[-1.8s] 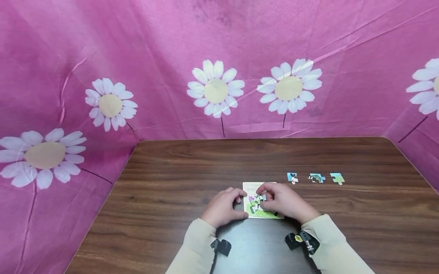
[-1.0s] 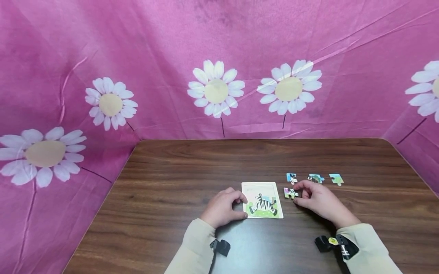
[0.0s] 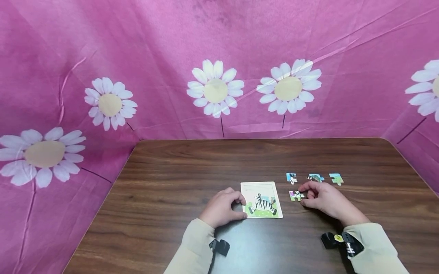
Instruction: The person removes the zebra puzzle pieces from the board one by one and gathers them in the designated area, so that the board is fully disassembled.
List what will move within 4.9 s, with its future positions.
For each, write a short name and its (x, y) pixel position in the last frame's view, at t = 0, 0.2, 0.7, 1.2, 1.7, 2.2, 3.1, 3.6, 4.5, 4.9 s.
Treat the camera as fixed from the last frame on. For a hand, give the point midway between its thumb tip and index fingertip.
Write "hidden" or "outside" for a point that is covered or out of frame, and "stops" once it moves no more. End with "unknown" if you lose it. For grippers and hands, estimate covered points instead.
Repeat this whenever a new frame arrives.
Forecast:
black and white striped puzzle piece: (261, 202) (261, 202) (261, 202) (261, 202) (261, 202) (260, 200) (264, 198) (293, 194) (319, 198) (321, 197)
right hand: (305, 199) (306, 200) (299, 196) (273, 203) (268, 206) (267, 205) (274, 200) (304, 195) (331, 200) (333, 200)

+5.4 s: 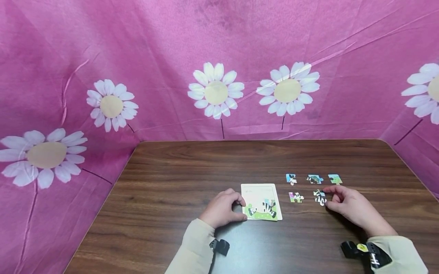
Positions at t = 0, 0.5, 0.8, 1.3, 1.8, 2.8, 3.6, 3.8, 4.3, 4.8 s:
right hand: (332, 200) (323, 196) (309, 198) (287, 206) (279, 208) (278, 212) (277, 210) (277, 210) (264, 202) (257, 200)

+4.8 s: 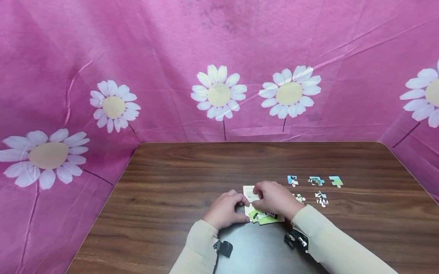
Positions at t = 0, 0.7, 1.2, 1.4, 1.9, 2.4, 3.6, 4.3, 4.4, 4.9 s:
blue and green striped puzzle piece: hidden (264, 193) (287, 194) (295, 196) (323, 198) (343, 198) hidden (343, 197) stops
right hand: (259, 201) (273, 192) (294, 197) (304, 195) (335, 198) (353, 198) (339, 190) (272, 219) (267, 220) (262, 219)

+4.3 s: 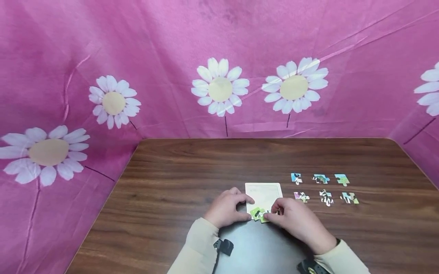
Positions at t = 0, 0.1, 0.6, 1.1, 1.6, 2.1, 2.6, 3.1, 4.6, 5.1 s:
green corner puzzle piece with hoof: (257, 213) (257, 213) (258, 211) (258, 212) (267, 209) (291, 213) (304, 215) stops
right hand: (274, 219) (269, 219) (263, 218) (264, 218) (273, 213) (298, 218) (313, 221) (313, 221) (266, 219) (266, 221)

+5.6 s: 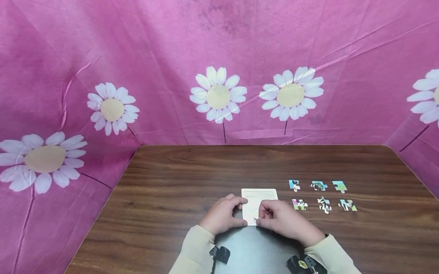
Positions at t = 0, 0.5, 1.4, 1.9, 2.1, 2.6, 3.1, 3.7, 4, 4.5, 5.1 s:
green edge puzzle piece with zebra legs: (258, 221) (260, 214) (262, 213) (273, 219) (279, 219) (305, 222) (327, 223) (332, 223) stops
right hand: (265, 225) (264, 211) (273, 216) (285, 218) (294, 220) (322, 225) (343, 226) (348, 226) (349, 226) (351, 231) (348, 233)

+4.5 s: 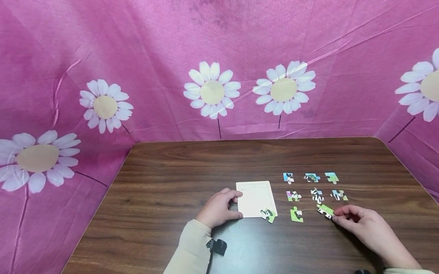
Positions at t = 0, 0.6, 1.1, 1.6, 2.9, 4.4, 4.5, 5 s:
green corner puzzle piece with striped leg: (268, 215) (268, 215) (268, 215) (268, 215) (278, 210) (324, 219) stops
right hand: (342, 220) (339, 222) (333, 224) (327, 219) (285, 214) (338, 228) (336, 228) (335, 232)

